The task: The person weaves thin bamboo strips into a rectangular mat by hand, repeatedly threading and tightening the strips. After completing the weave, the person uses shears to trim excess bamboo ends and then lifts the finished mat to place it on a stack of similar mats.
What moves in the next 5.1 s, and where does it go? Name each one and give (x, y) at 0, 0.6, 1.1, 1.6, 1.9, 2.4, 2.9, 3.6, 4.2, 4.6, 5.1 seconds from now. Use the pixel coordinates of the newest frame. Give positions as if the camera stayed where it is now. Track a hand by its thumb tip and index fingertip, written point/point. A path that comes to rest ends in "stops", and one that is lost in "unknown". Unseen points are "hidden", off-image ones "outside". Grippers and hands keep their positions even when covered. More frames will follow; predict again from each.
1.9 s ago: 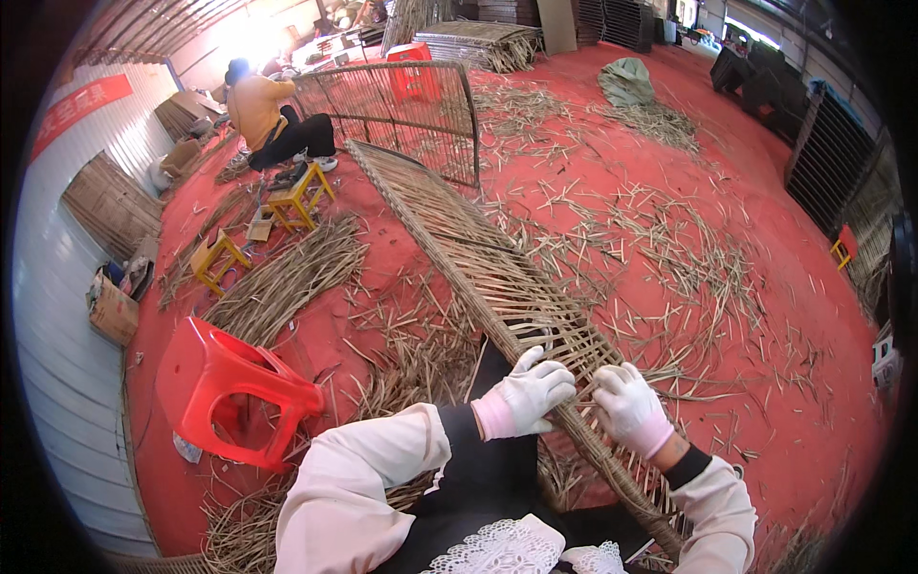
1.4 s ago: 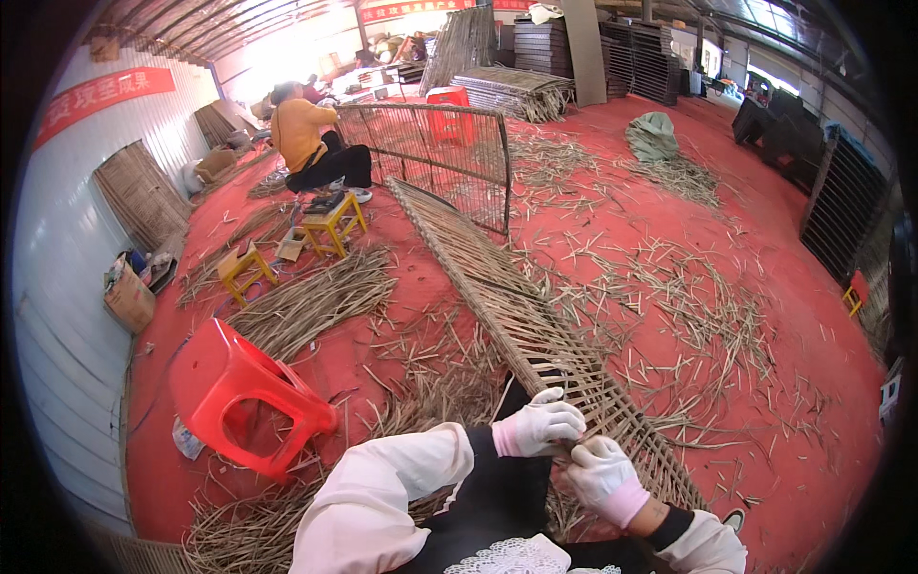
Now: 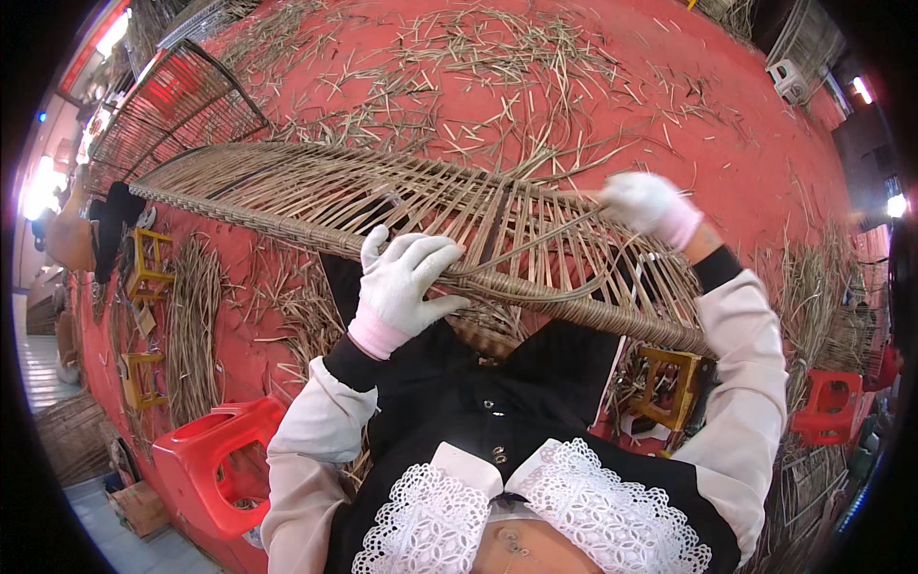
woven bamboo mat panel: (423, 222) (425, 220) (361, 223) (286, 229) (287, 227) (290, 219) (300, 214) (293, 208) (309, 209) (331, 217) (320, 217)
thin bamboo strip: hidden hidden hidden hidden hidden (295, 248) (318, 286) (330, 305) (344, 333) (433, 336) (320, 142)
left hand: (461, 303)/(460, 248) (371, 243)/(388, 226) (268, 185)/(278, 172) (259, 242)/(255, 232) (320, 256)/(296, 245) (285, 248)/(296, 251) (274, 278)/(308, 274) (258, 230)/(296, 254) (259, 211)/(273, 217) (279, 271)/(278, 253) (285, 194)/(312, 168)
right hand: (610, 215)/(604, 207) (701, 302)/(701, 285) (629, 291)/(628, 280) (357, 268)/(357, 235) (328, 275)/(346, 277) (400, 291)/(341, 230) (410, 280)/(351, 216) (411, 286)/(349, 223) (392, 299)/(341, 245) (469, 222)/(459, 199) (351, 315)/(362, 265)

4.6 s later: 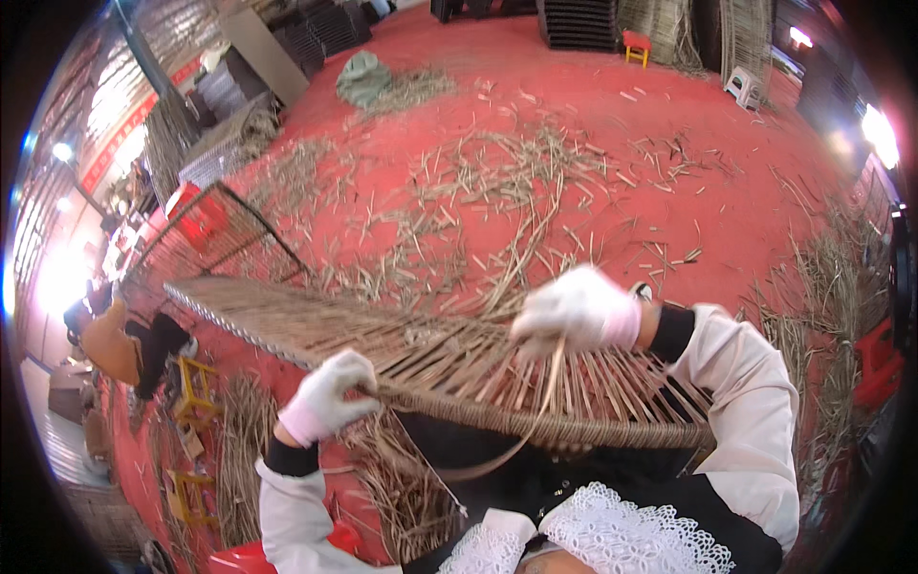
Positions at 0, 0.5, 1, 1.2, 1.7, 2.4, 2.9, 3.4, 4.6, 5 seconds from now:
woven bamboo mat panel: (416, 359) (402, 359) (386, 350) (386, 342) (391, 348) (408, 350) (415, 350) (432, 356) (456, 356) (474, 362)
thin bamboo strip: (524, 438) (392, 296) (390, 320) (411, 314) (430, 376) (468, 380) (477, 392) (509, 393) (564, 397) (580, 410)
left hand: (375, 407)/(373, 392) (367, 342)/(388, 319) (398, 410)/(404, 384) (408, 404)/(414, 376) (419, 420)/(416, 389) (459, 430)/(456, 388) (458, 425)/(457, 384) (498, 436)/(495, 398) (536, 447)/(538, 409) (561, 446)/(563, 414)
right hand: (535, 347)/(525, 331) (462, 432)/(459, 394) (474, 392)/(475, 387) (462, 363)/(455, 358) (443, 389)/(452, 381) (493, 379)/(486, 369) (513, 414)/(513, 409) (527, 407)/(537, 405) (579, 400)/(576, 387) (603, 415)/(591, 402)

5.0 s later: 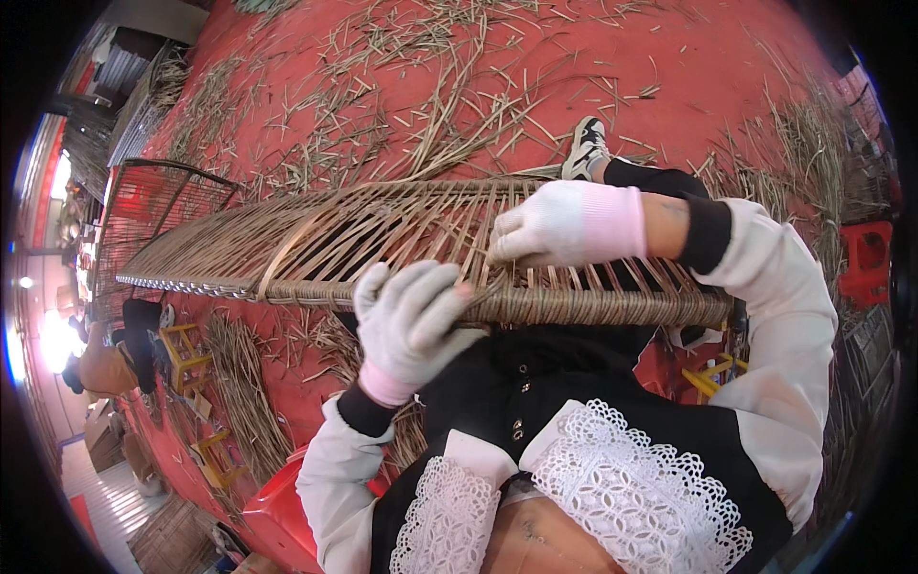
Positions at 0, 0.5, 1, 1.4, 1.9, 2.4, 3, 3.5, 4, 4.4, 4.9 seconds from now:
woven bamboo mat panel: (344, 244) (364, 241) (383, 248) (402, 246) (419, 246) (421, 245) (454, 233) (439, 242) (351, 258) (349, 257) (343, 258)
thin bamboo strip: (491, 280) (503, 249) (527, 229) (542, 232) (535, 226) (645, 275) (623, 232) (653, 232) (646, 237) (648, 237) (658, 226)
left hand: (477, 327)/(463, 288) (492, 322)/(491, 290) (546, 327)/(543, 282) (571, 327)/(588, 296) (592, 327)/(597, 276) (584, 320)/(602, 300) (614, 327)/(636, 282) (670, 330)/(689, 299) (694, 323)/(700, 283) (697, 324)/(705, 277) (697, 322)/(707, 271)
right hand: (522, 284)/(505, 268) (564, 347)/(577, 329) (584, 260)/(578, 248) (615, 278)/(592, 263) (600, 250)/(589, 242) (689, 380)/(699, 350) (670, 268)/(668, 255) (695, 277)/(680, 268) (706, 272)/(682, 264) (708, 276)/(686, 269) (703, 271)/(690, 262)

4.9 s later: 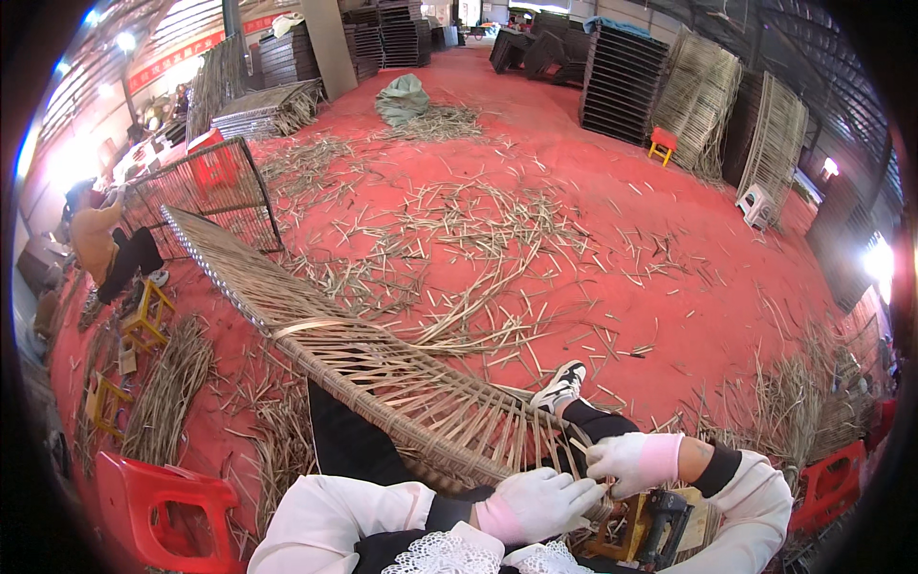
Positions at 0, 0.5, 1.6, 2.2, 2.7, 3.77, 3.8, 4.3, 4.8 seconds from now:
woven bamboo mat panel: (344, 356) (336, 360) (256, 296) (263, 294) (272, 298) (276, 308) stops
thin bamboo strip: (579, 446) (625, 489) hidden hidden hidden hidden hidden hidden hidden
thin bamboo strip: hidden hidden (280, 335) (299, 325) (316, 338) (338, 343) (340, 344) (343, 334) (332, 363)
left hand: (584, 522)/(605, 483) (590, 514)/(597, 493) (283, 348)/(275, 346) (289, 352)/(288, 343) (292, 370)/(297, 347) (319, 391)/(326, 343) (324, 394)/(332, 348) (327, 400)/(334, 368) (326, 401)/(333, 363)
right hand: (607, 489)/(598, 480) (629, 503)/(632, 507) (275, 350)/(281, 335) (305, 353)/(305, 341) (326, 363)/(325, 355) (347, 365)/(349, 356) (353, 361)/(352, 352) (357, 374)/(361, 362) (345, 413)/(352, 405)

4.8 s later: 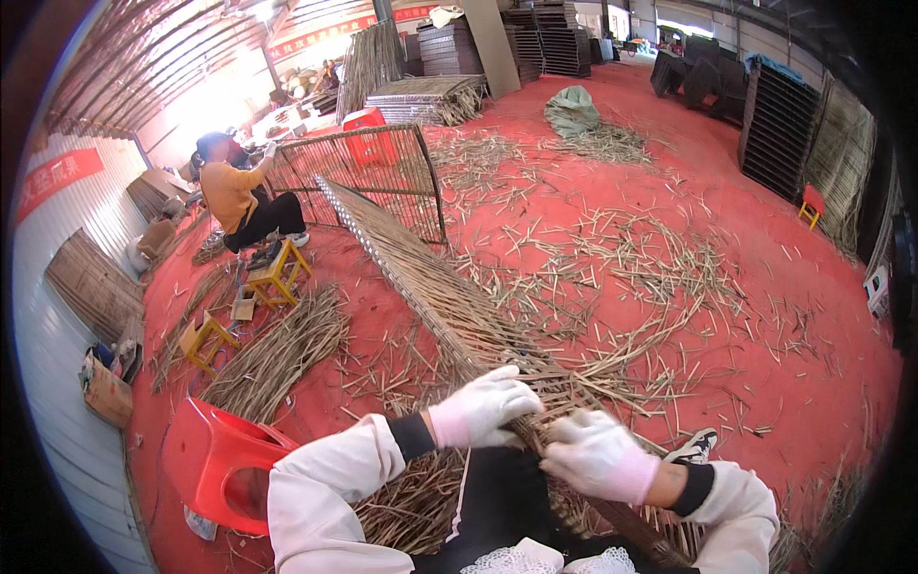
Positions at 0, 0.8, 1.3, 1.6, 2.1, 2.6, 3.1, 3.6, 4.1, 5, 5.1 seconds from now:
woven bamboo mat panel: (480, 337) (495, 353) (503, 360) (508, 358) (514, 371) (515, 371) (514, 383) (547, 404) (600, 439) (540, 398) (535, 394)
thin bamboo strip: (548, 416) (572, 439) (597, 448) (603, 402) (605, 462) (622, 463) (647, 503) (654, 479) (628, 466) (647, 504) (650, 506)
left hand: (517, 446)/(541, 411) (537, 475)/(559, 444) (563, 502)/(594, 467) (560, 501)/(587, 466) (569, 501)/(603, 471) (587, 520)/(613, 489) (611, 543)/(647, 517) (624, 550)/(664, 487) (614, 548)/(662, 478) (610, 539)/(634, 519) (612, 539)/(636, 520)
right hand: (549, 469)/(559, 463) (575, 447)/(579, 463) (602, 477)/(592, 463) (607, 470)/(608, 457) (622, 502)/(618, 487) (640, 503)/(639, 492) (659, 524)/(658, 510) (670, 503)/(658, 497) (653, 502)/(649, 495) (638, 569)/(653, 563) (654, 561)/(665, 553)

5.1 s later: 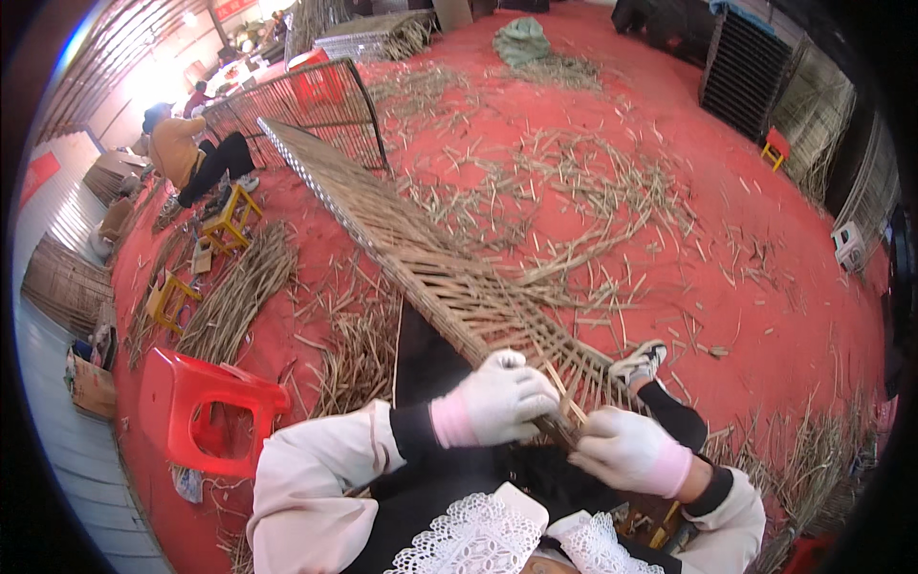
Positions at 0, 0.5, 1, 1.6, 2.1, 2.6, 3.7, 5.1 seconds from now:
woven bamboo mat panel: (430, 270) (435, 283) (502, 321) (464, 293) (440, 287) (448, 286) (428, 269) (407, 241)
thin bamboo strip: (564, 393) (593, 404) (590, 405) (583, 401) (632, 457) (646, 452) hidden hidden
left hand: (531, 433)/(553, 412) (567, 456)/(594, 423) (547, 452)/(573, 429) (582, 478)/(611, 457) (594, 476)/(616, 457) (620, 491)/(645, 469) (414, 308)/(396, 249) (384, 276)/(400, 258)
right hand: (577, 461)/(589, 452) (597, 424)/(589, 413) (594, 469)/(603, 469) (612, 461)/(608, 443) (636, 512)/(650, 505) (650, 468)/(644, 458) (659, 341)/(657, 314) (398, 305)/(411, 307)

